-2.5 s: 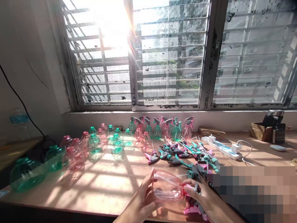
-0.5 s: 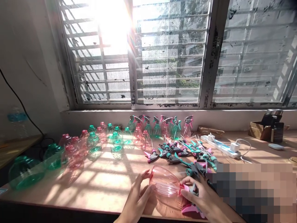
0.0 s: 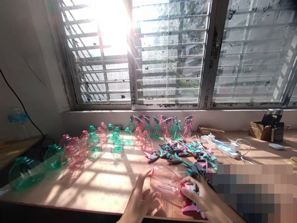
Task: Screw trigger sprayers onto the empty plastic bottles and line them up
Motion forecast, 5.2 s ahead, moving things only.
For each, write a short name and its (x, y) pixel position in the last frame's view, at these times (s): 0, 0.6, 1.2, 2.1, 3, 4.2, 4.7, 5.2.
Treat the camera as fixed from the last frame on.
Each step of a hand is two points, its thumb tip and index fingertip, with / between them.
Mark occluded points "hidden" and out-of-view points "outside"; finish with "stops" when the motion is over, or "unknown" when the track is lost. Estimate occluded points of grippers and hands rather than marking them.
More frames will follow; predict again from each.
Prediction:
left hand: (156, 190)/(152, 172) (155, 187)/(156, 177) (152, 187)/(153, 172) (153, 186)/(154, 182) (155, 192)/(154, 177) (156, 193)/(155, 177) unknown
right hand: (182, 187)/(182, 185) (182, 184)/(182, 186) (183, 184)/(182, 189) (182, 195)/(183, 190) (183, 194)/(182, 190) (185, 185)/(185, 192) (184, 187)/(183, 191) (184, 187)/(183, 187)

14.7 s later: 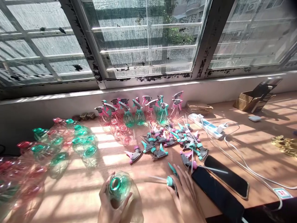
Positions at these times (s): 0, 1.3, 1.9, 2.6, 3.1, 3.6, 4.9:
translucent green bottle: (119, 190) (141, 192) (142, 191) (142, 188) (143, 187) (146, 190) (141, 200)
teal and grey trigger sprayer: (174, 181) (164, 184) (167, 184) (166, 184) (169, 192) (174, 193) (170, 208)
left hand: (126, 192)/(110, 176) (142, 202)/(140, 182) (144, 199)/(143, 181) (144, 195)/(143, 175) (143, 197)/(140, 178) (147, 200)/(143, 176) (132, 216)/(128, 197)
right hand: (169, 187)/(169, 174) (165, 193)/(159, 181) (200, 169)/(214, 159) (167, 189)/(162, 170) (169, 196)/(161, 185) (163, 195)/(164, 189) (160, 208)/(162, 201)

